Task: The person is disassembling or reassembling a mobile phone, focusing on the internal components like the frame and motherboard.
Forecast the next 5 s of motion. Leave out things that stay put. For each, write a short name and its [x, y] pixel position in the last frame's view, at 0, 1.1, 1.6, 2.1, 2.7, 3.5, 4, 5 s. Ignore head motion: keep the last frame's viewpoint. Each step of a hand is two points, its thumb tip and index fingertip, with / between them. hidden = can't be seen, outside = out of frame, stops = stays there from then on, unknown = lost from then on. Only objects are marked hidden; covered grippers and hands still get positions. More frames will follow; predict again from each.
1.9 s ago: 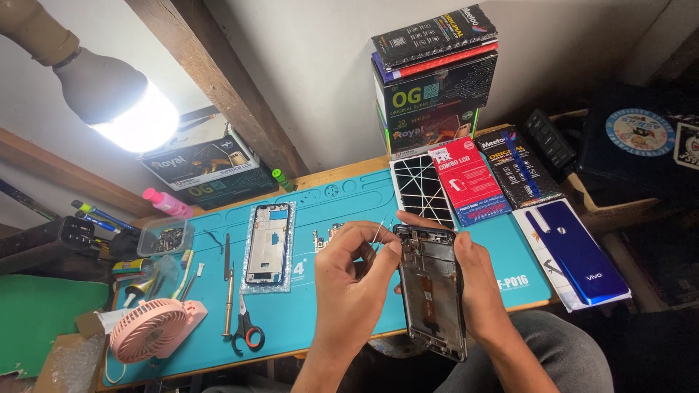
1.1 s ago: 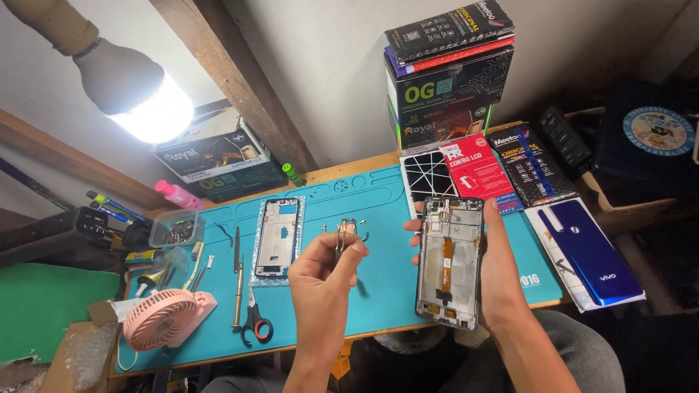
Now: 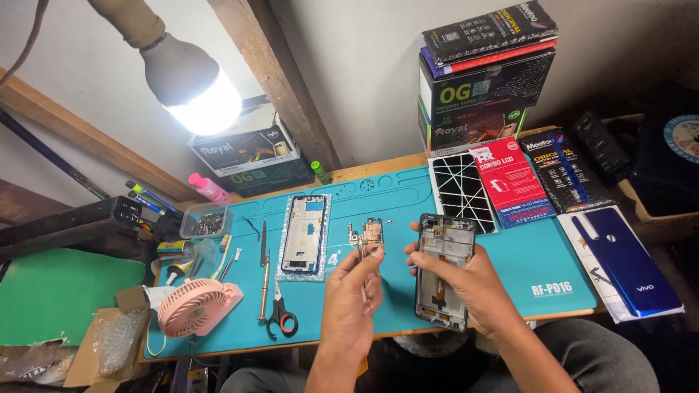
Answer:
metal tweezers: [362, 262] [382, 273] [382, 273] [337, 246] [339, 229] [332, 227] [340, 230] [346, 227]
left hand: [381, 252]/[378, 250] [397, 270]/[398, 254] [395, 274]/[395, 254] [356, 238]/[354, 228] [353, 226]/[352, 220] [346, 223]/[344, 217] [351, 227]/[352, 222] [356, 229]/[351, 215]
right hand: [415, 254]/[412, 228] [413, 258]/[405, 234] [416, 255]/[408, 233] [428, 242]/[418, 222] [434, 235]/[423, 219] [434, 235]/[423, 220] [434, 235]/[422, 220] [438, 236]/[433, 224]

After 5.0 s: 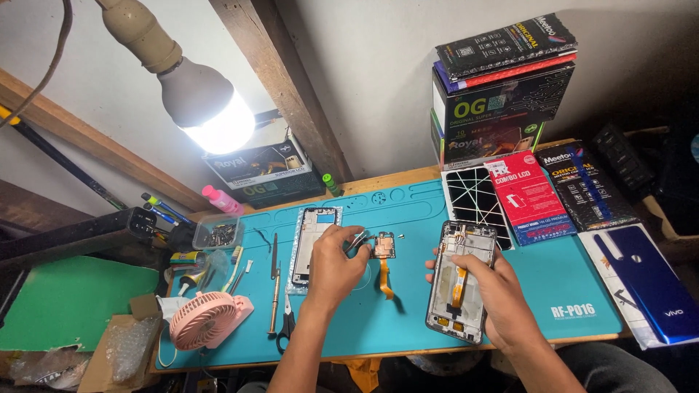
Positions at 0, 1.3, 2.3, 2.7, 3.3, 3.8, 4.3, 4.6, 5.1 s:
opened phone chassis with orange ribbon: [461, 281] [434, 279] [437, 298] stops
metal tweezers: [357, 241] [359, 234] [339, 228] [315, 234] [339, 247] [353, 252] stops
left hand: [368, 244]/[363, 229] [368, 236]/[370, 241] [358, 227]/[357, 231] [337, 231]/[339, 232] [361, 243]/[363, 238] [375, 246]/[372, 242] stops
right hand: [453, 254]/[447, 241] [424, 283]/[437, 235] [379, 252]/[380, 233] [372, 247]/[375, 230] [385, 244]/[380, 228] [386, 246]/[377, 237] [385, 243]/[378, 235] stops

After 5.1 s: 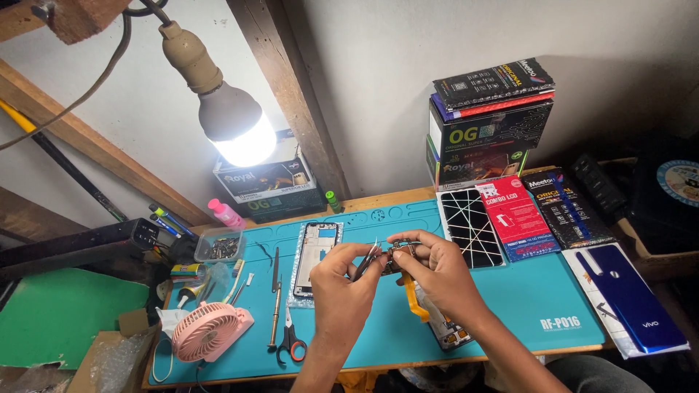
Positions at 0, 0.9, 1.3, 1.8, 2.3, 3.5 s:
opened phone chassis with orange ribbon: [439, 311] [439, 311] [439, 311] [439, 311] [439, 311] [429, 296]
metal tweezers: [366, 262] [369, 263] [359, 257] [356, 260] [339, 256] [354, 326]
phone motherboard with orange flex cable: [399, 257] [402, 256] [400, 257] [397, 259] [377, 256] [370, 264]
left hand: [382, 256]/[381, 253] [386, 258]/[383, 253] [377, 251]/[381, 248] [376, 252]/[382, 257] [354, 248]/[360, 256] [368, 309]/[379, 311]
right hand: [395, 252]/[385, 242] [395, 251]/[390, 243] [399, 248]/[398, 229] [397, 249]/[395, 239] [417, 231]/[418, 207] [418, 317]/[446, 267]

